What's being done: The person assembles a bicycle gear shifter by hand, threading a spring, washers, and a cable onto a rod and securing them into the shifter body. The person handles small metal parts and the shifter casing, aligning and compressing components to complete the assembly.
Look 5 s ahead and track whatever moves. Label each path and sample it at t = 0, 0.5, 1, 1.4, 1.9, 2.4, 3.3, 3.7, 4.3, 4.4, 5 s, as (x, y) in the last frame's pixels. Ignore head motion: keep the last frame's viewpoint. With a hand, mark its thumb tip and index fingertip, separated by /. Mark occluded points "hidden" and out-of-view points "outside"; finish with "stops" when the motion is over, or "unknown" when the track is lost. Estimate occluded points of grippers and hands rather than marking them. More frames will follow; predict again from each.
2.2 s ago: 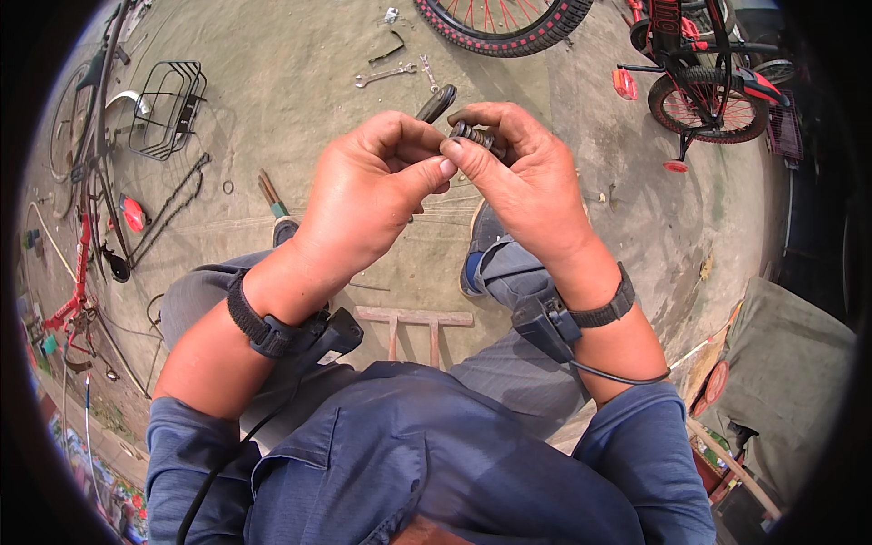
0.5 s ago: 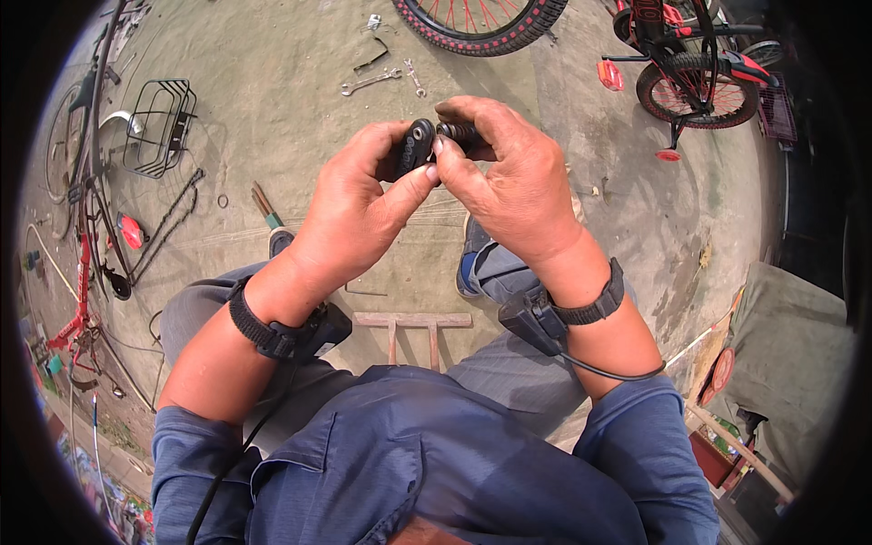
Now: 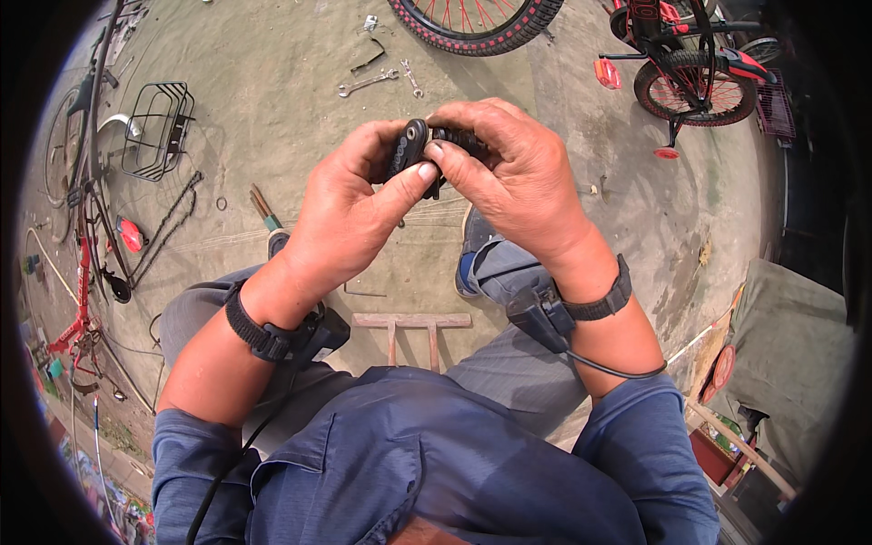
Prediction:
black folding bike multi-tool: (425, 147) (411, 160) (404, 161) (403, 168) (412, 172) (408, 171) (415, 164) (415, 164) (423, 164) (430, 164) (486, 149)
left hand: (431, 167)/(425, 133) (421, 172)/(418, 134) (406, 157)/(406, 123) (404, 164)/(411, 135) (407, 173)/(417, 143) (410, 183)/(414, 148) (420, 178)/(421, 144) (420, 177)/(419, 139) (424, 172)/(427, 135) (429, 174)/(430, 133) (349, 151)/(344, 147)
right hand: (438, 153)/(438, 125) (439, 162)/(435, 132) (459, 168)/(437, 128) (461, 179)/(439, 135) (463, 186)/(446, 143) (463, 177)/(445, 139) (427, 181)/(427, 138) (436, 175)/(432, 143) (438, 175)/(433, 149) (439, 180)/(437, 154) (505, 155)/(502, 133)

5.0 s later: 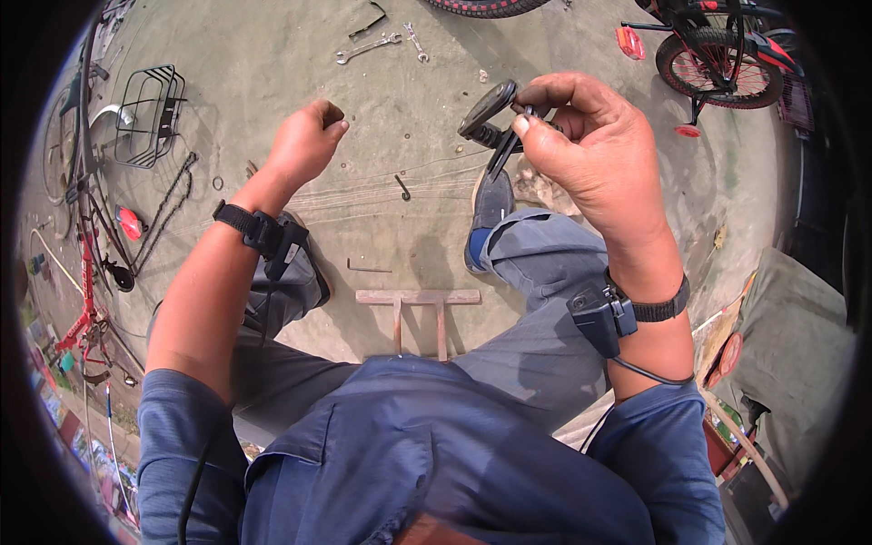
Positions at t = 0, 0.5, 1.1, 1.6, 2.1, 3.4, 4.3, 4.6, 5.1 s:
black folding bike multi-tool: (499, 123) (555, 99) (547, 67) (544, 57) (544, 59) (525, 62) (531, 42) (536, 48) (536, 78)
small metal washer: (342, 166) (342, 166) (360, 167) (375, 168) (515, 63) (530, 65) (534, 50) hidden hidden
left hand: (345, 123)/(340, 119) (331, 170)/(332, 167) (333, 177)/(336, 174) (372, 177)/(373, 173) (502, 75)/(503, 63) (522, 78)/(522, 65) (513, 62)/(521, 43) (519, 73)/(536, 52) (513, 97)/(529, 78)
right hand: (522, 131)/(518, 104) (594, 115)/(599, 91) (578, 73)/(589, 60) (573, 76)/(579, 54) (568, 87)/(571, 58) (537, 87)/(542, 65) (543, 70)/(543, 51) (556, 82)/(549, 61) (552, 102)/(541, 81)

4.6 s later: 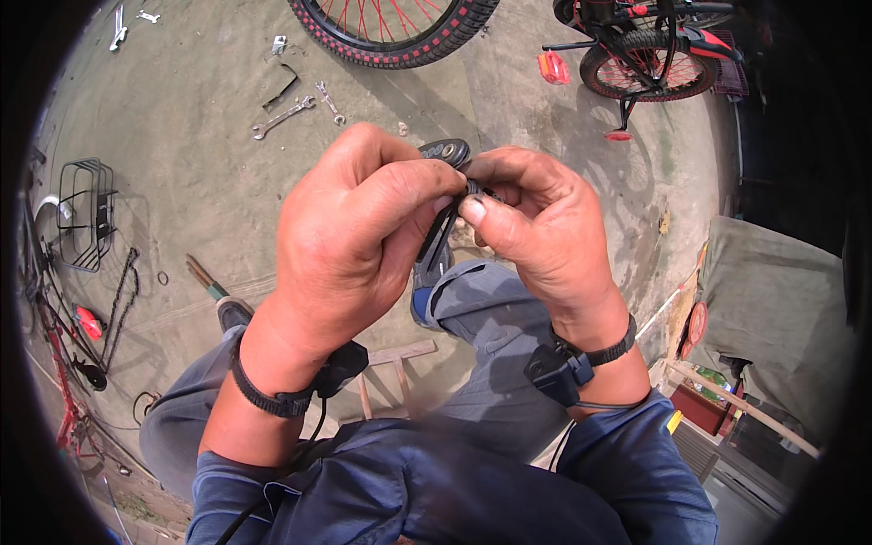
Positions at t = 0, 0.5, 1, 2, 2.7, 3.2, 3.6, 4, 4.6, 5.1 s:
black folding bike multi-tool: (448, 161) (450, 199) (444, 203) (495, 152) (486, 133) (458, 149) (419, 191) (418, 192) (411, 201) (397, 217)
black hex key with looped end: hidden hidden hidden (342, 263) (340, 246) (386, 186) (400, 256) (374, 249) (368, 257) (388, 265)
left hand: (431, 194)/(447, 178) (427, 226)/(442, 212) (411, 215)/(405, 168) (328, 267)/(332, 262) (326, 261)/(326, 260) (356, 223)/(366, 211) (375, 291)/(384, 267) (351, 278)/(370, 264) (348, 279)/(371, 265) (367, 289)/(377, 275)
right hand: (472, 208)/(464, 170) (469, 234)/(456, 194) (465, 232)/(458, 195) (536, 170)/(546, 151) (525, 155)/(532, 135) (497, 177)/(494, 142) (456, 224)/(453, 185) (454, 225)/(449, 186) (444, 234)/(440, 198) (429, 249)/(423, 213)

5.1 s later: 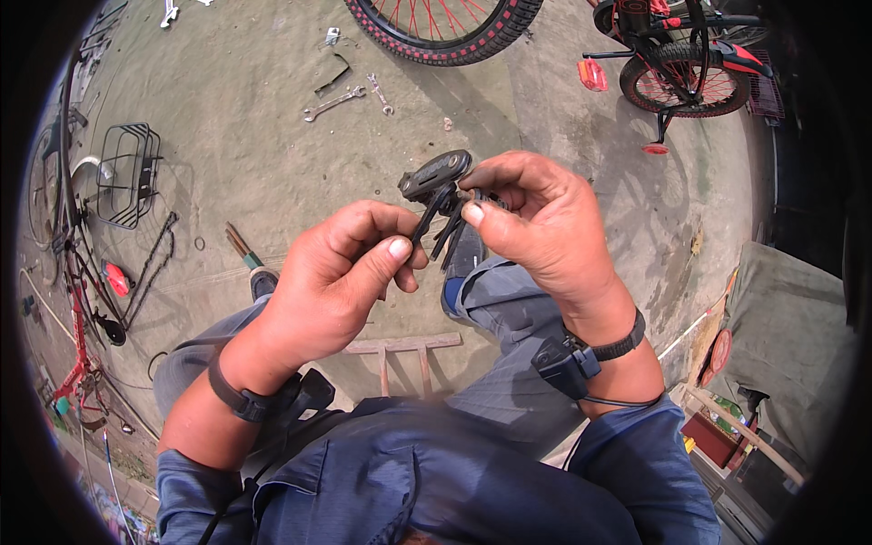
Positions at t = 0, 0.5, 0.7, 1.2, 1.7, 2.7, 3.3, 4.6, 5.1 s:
black folding bike multi-tool: (440, 181) (435, 188) (443, 179) (446, 179) (433, 187) (438, 192) (467, 186) (446, 220) (420, 248)
black hex key with looped end: (429, 214) (434, 217) (419, 215) (423, 206) (427, 219) (451, 230) (504, 238) (457, 267) (431, 290)
left hand: (407, 243)/(417, 234) (402, 250)/(408, 235) (398, 244)/(402, 223) (408, 244)/(410, 215) (419, 255)/(420, 214) (429, 262)/(426, 222) (391, 238)/(389, 209) (402, 245)/(396, 200) (410, 265)/(414, 208)
right hand: (467, 211)/(464, 181) (461, 216)/(459, 188) (472, 207)/(467, 178) (474, 208)/(471, 179) (455, 219)/(453, 185) (474, 227)/(479, 176) (545, 230)/(532, 167) (486, 269)/(486, 212) (456, 292)/(451, 248)

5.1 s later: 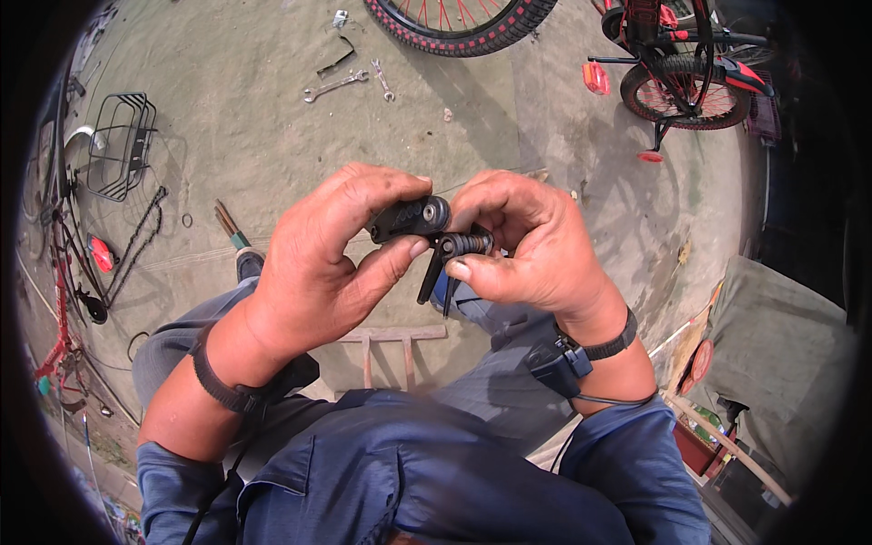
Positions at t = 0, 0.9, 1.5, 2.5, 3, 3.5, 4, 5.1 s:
black folding bike multi-tool: (425, 226) (566, 165) (583, 150) (567, 142) (548, 129) (514, 111) (437, 181) (420, 208)
black hex key with looped end: (433, 270) (582, 199) (597, 177) (583, 168) (558, 154) (511, 143) (422, 214) (403, 242)
small metal washer: hidden (371, 178) (371, 178) hidden hidden (462, 110) (423, 180) (408, 208)
left hand: (412, 244)/(423, 183) (356, 227)/(358, 221) (357, 226)/(360, 223) (357, 191)/(361, 186) (363, 192)/(363, 188) (460, 113)/(457, 102) (414, 192)/(406, 180) (395, 224)/(391, 207)
right hand: (460, 273)/(457, 228) (594, 200)/(615, 178) (613, 167)/(629, 157) (592, 171)/(611, 149) (568, 159)/(587, 134) (528, 147)/(537, 115) (438, 207)/(444, 170) (425, 241)/(429, 199)

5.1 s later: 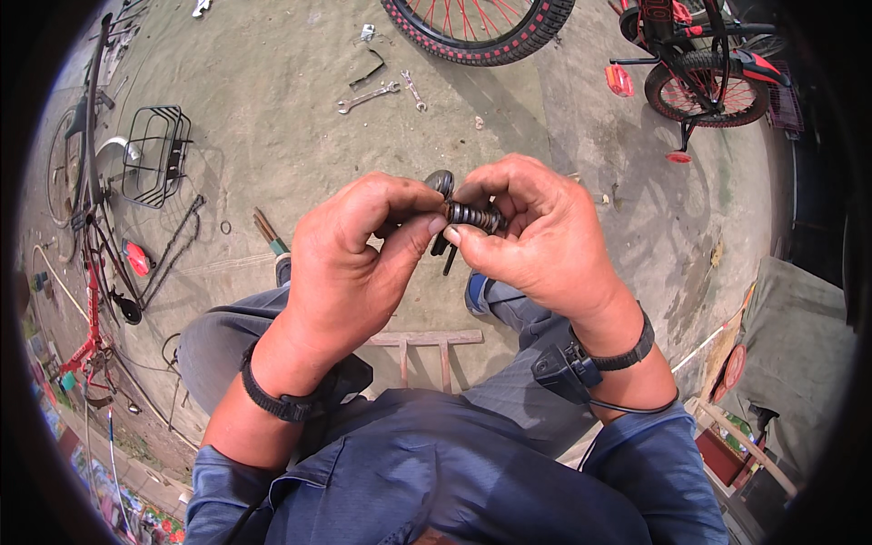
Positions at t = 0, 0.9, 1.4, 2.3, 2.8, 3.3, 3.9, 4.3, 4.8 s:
black folding bike multi-tool: (456, 208) (443, 227) (449, 234) (459, 237) (461, 240) (453, 237) (453, 245) stops
black hex key with looped end: (441, 240) (423, 248) (428, 254) (437, 265) (440, 267) stops
small metal washer: (446, 208) (424, 219) hidden hidden hidden hidden hidden hidden hidden
left hand: (433, 223)/(430, 206) (417, 228)/(421, 212) (415, 230)/(421, 209) (424, 247)/(429, 224) (435, 252)/(434, 229) (435, 260)/(425, 180) (436, 258)/(431, 204) (428, 261)/(426, 218) (421, 261)/(423, 223)
right hand: (462, 239)/(464, 200) (500, 248)/(460, 203) (501, 258)/(479, 218) (510, 254)/(485, 216) (513, 258)/(485, 213) (515, 259)/(485, 215) (509, 257)/(479, 218) (509, 259)/(475, 223) (511, 257)/(476, 229)

